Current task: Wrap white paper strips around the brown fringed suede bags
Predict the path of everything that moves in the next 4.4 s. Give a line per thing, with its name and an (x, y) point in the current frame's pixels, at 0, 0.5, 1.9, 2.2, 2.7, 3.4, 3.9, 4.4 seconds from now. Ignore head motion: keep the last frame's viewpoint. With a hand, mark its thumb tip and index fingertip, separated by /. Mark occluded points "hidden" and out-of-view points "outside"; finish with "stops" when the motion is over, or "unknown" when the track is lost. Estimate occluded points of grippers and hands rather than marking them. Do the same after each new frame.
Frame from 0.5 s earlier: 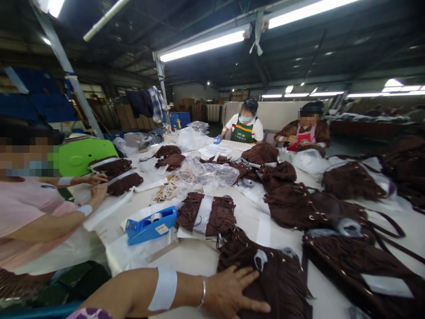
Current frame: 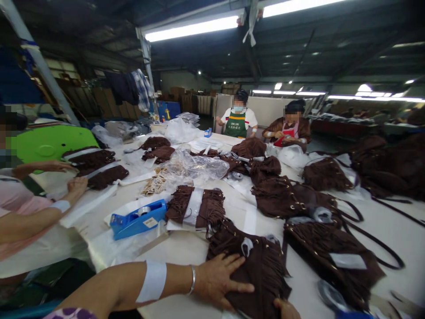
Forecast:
brown fringed suede bag: (252, 264) (249, 264) (239, 264) (240, 261) (246, 265) (245, 263) stops
left hand: (238, 317)/(258, 288) (237, 315)/(253, 288) (208, 266)/(216, 255) (211, 273)/(218, 267) (233, 243)/(236, 235) (235, 269)/(256, 261) (235, 271)/(259, 267) (241, 272)/(263, 268)

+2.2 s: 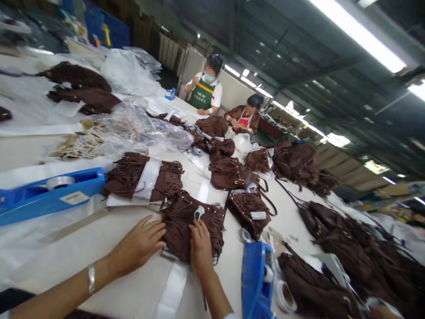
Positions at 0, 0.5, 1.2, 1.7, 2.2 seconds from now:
left hand: (163, 241)/(171, 235) (188, 213)/(190, 205) (186, 232)/(205, 223) (185, 234)/(206, 227) (190, 234)/(209, 228)
right hand: (197, 240)/(190, 226) (197, 237)/(192, 225) (212, 233)/(208, 223) (232, 220)/(230, 216) (204, 211)/(205, 204)

